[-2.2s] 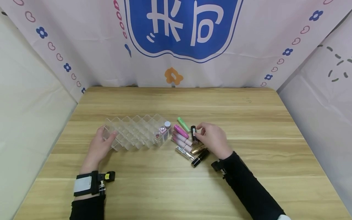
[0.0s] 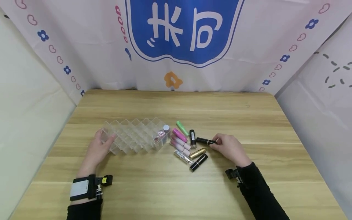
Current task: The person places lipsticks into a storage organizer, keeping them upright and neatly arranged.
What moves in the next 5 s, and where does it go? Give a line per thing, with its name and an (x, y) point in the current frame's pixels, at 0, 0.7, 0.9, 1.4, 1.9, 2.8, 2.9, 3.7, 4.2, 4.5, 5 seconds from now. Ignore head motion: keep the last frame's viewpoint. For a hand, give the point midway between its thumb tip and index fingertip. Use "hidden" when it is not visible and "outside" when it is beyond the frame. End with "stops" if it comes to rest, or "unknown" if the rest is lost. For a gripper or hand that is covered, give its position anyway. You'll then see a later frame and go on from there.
black lipstick with thin gold band: (206, 142) (206, 138) (206, 138) (206, 133) (201, 128) (190, 123) (188, 121) (175, 118) (168, 118) (165, 120) (163, 123)
right hand: (207, 144) (204, 139) (203, 138) (201, 132) (196, 126) (185, 119) (183, 118) (169, 114) (163, 115) (161, 116) (158, 119)

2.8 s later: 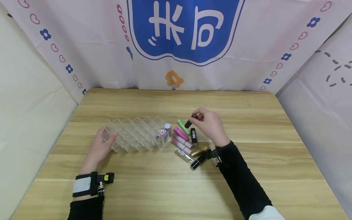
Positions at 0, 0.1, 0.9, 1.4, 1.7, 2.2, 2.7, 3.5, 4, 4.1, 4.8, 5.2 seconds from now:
black lipstick with thin gold band: (191, 121) (189, 119) (176, 116) (169, 117) (166, 118) (164, 121) (164, 122) stops
right hand: (186, 117) (184, 116) (171, 112) (164, 113) (162, 115) (159, 117) (157, 119) (156, 122) (156, 122) (156, 122) (164, 121) (174, 121)

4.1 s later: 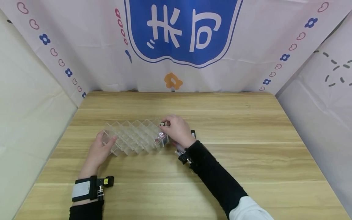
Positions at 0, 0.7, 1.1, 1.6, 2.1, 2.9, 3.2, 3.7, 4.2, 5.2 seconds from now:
right hand: (156, 125) (163, 124) (173, 123) (182, 126) (187, 133) (189, 144) (189, 146) (190, 146) (192, 142) (194, 128)

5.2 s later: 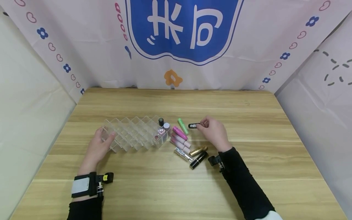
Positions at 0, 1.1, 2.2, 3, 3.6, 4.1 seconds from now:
black lipstick with white label: (195, 125) (185, 119) (164, 121) (158, 125) stops
right hand: (193, 125) (181, 114) (159, 117) (152, 121) (151, 122) (150, 123)

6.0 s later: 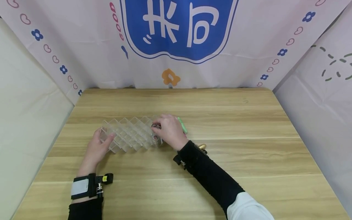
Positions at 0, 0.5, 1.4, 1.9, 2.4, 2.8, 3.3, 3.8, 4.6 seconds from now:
glossy black lipstick with silver band: hidden hidden (195, 162) (198, 163) (197, 161) (197, 161) (198, 164) (203, 169) (209, 177)
right hand: (148, 126) (153, 123) (171, 122) (179, 127) (178, 128) (179, 130) (180, 132) (180, 132) (178, 122)

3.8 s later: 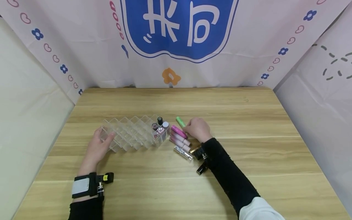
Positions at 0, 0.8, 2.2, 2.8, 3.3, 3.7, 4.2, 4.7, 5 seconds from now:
green lipstick: (181, 123) (181, 121) (175, 116) (164, 120) (156, 124) (154, 127) (152, 130) stops
glossy black lipstick with silver band: (203, 168) (209, 176) (204, 170) (211, 161) stops
right hand: (180, 131) (178, 122) (170, 112) (160, 115) (151, 120) (149, 124) (146, 127) (144, 128) (143, 129)

